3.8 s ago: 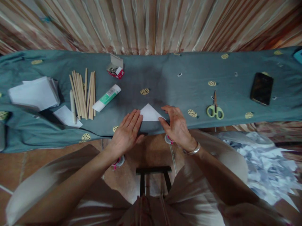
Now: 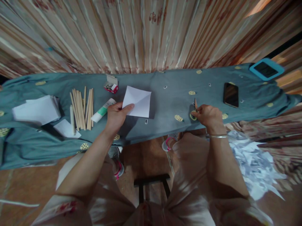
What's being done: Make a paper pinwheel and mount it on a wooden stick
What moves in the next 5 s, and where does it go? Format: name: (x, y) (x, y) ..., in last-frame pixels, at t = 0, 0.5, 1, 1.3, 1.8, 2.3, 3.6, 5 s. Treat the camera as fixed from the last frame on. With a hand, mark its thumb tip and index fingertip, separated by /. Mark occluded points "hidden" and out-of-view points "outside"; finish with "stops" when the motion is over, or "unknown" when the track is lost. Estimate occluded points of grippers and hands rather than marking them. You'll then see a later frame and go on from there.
creased white paper square: (137, 102) (133, 96) (125, 92) (123, 91) (125, 92) (125, 92) (127, 93) (130, 95)
green-handled scissors: (196, 109) (189, 108) (149, 102) (147, 113) (140, 114) (141, 115) stops
left hand: (135, 105)/(132, 106) (131, 100)/(129, 102) (123, 95)/(122, 97) (120, 93)/(120, 94) (122, 95)/(122, 96) (123, 95)/(122, 96) (125, 96)/(124, 99) (128, 99)/(127, 100)
right hand: (193, 113)/(198, 112) (188, 112)/(191, 110) (152, 106)/(150, 105) (149, 115)/(142, 117) (142, 119)/(138, 120) (143, 119)/(139, 120) (142, 123)/(140, 120) (141, 121)/(141, 120)

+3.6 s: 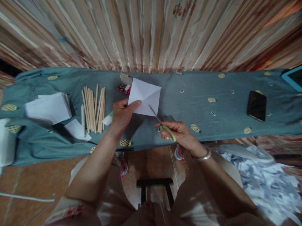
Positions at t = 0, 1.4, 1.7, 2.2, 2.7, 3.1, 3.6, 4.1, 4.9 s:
creased white paper square: (144, 97) (147, 100) (147, 100) (147, 100) (145, 99) (162, 117) (161, 116) (158, 105) (142, 96)
green-handled scissors: (161, 124) (162, 124) (162, 124) (162, 124) (179, 118) (189, 107) (183, 112) (179, 110) (165, 126)
left hand: (143, 101)/(140, 103) (145, 104)/(143, 105) (144, 103)/(142, 104) (145, 104)/(143, 105) (143, 102)/(141, 102) (158, 118)/(156, 118) (157, 114)/(154, 112) (166, 116)/(161, 109) (146, 101)/(141, 100)
right hand: (160, 134)/(156, 128) (160, 133)/(158, 128) (160, 133)/(157, 129) (159, 133)/(157, 129) (180, 122)/(173, 121) (179, 115)/(181, 109) (173, 121)/(177, 115) (167, 116)/(172, 111) (160, 132)/(159, 130)

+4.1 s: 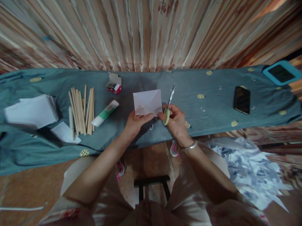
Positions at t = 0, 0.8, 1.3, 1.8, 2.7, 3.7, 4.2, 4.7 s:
creased white paper square: (148, 104) (131, 95) (135, 97) (136, 98) (135, 99) (138, 101) stops
green-handled scissors: (168, 107) (154, 124) stops
left hand: (155, 114)/(151, 107) (135, 100)/(131, 99) (139, 104)/(134, 101) (140, 104)/(135, 102) (139, 106)/(134, 102) (141, 107)/(137, 105) (142, 108)/(138, 106) (142, 109)/(138, 107)
right hand: (157, 114)/(162, 109) (150, 130)/(150, 128) (149, 133)/(150, 134) (149, 133)/(150, 132) (149, 133)/(149, 132) (149, 133)/(149, 129) stops

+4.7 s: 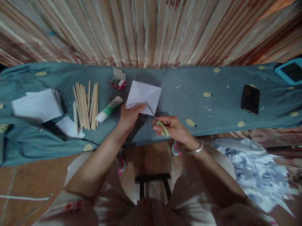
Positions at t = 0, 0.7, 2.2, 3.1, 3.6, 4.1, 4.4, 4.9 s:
creased white paper square: (144, 98) (143, 98) (157, 106) (162, 114) (170, 108) (174, 104) (170, 102) (150, 99)
green-handled scissors: (157, 121) (157, 120) (183, 101) (184, 100) (194, 97) (199, 95) (194, 96) (176, 100)
left hand: (146, 105)/(142, 104) (146, 105)/(142, 105) (155, 110)/(153, 108) (158, 118)/(157, 118) (157, 115)/(154, 119) (155, 113)/(154, 115) (163, 114)/(160, 118) (146, 99)/(146, 97)
right hand: (152, 129)/(153, 126) (152, 129)/(154, 127) (175, 104)/(174, 103) (172, 104)/(176, 102) (181, 101)/(186, 98) (186, 99)/(192, 96) (182, 98)/(186, 96) (170, 99)/(168, 103)

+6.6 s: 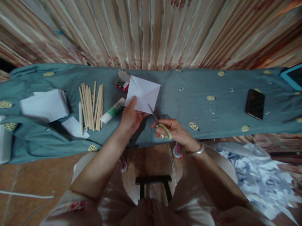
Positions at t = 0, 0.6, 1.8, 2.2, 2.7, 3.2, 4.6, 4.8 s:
creased white paper square: (143, 95) (141, 95) (145, 98) (145, 98) (145, 98) (144, 98) (162, 118) (164, 109)
green-handled scissors: (158, 123) (157, 123) (158, 122) (157, 122) (158, 122) (157, 122) (183, 109) (186, 105)
left hand: (135, 97)/(142, 93) (134, 98)/(140, 92) (139, 100)/(144, 96) (139, 100)/(144, 97) (139, 100)/(143, 97) (138, 100)/(144, 96) (158, 110)/(160, 111) (150, 100)/(161, 104)
right hand: (155, 130)/(154, 131) (153, 131)/(154, 129) (153, 130)/(153, 127) (153, 130)/(153, 127) (152, 130)/(153, 128) (152, 130)/(153, 129) (172, 117)/(176, 112) (175, 110)/(178, 107)

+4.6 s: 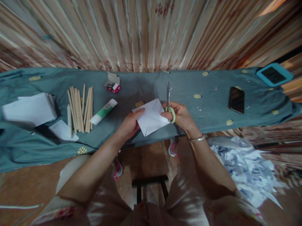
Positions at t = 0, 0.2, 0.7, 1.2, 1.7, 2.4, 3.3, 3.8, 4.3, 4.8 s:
creased white paper square: (151, 116) (152, 107) (147, 105) (137, 97) (134, 95) (136, 97) (135, 97) (138, 99) stops
green-handled scissors: (169, 107) (172, 103) (167, 104) (157, 112) (153, 121) stops
left hand: (146, 109)/(149, 111) (137, 99)/(149, 103) (148, 106)/(149, 103) (132, 100)/(138, 97) (130, 97)/(136, 92) (131, 100)/(139, 94) (132, 97)/(136, 93) (135, 99)/(141, 98) (135, 102)/(142, 99) (136, 102)/(142, 99)
right hand: (159, 115)/(163, 110) (161, 108)/(166, 105) (156, 106)/(162, 105) (152, 114)/(153, 118) (150, 128)/(151, 129) (149, 129)/(150, 130) (149, 129)/(150, 130) stops

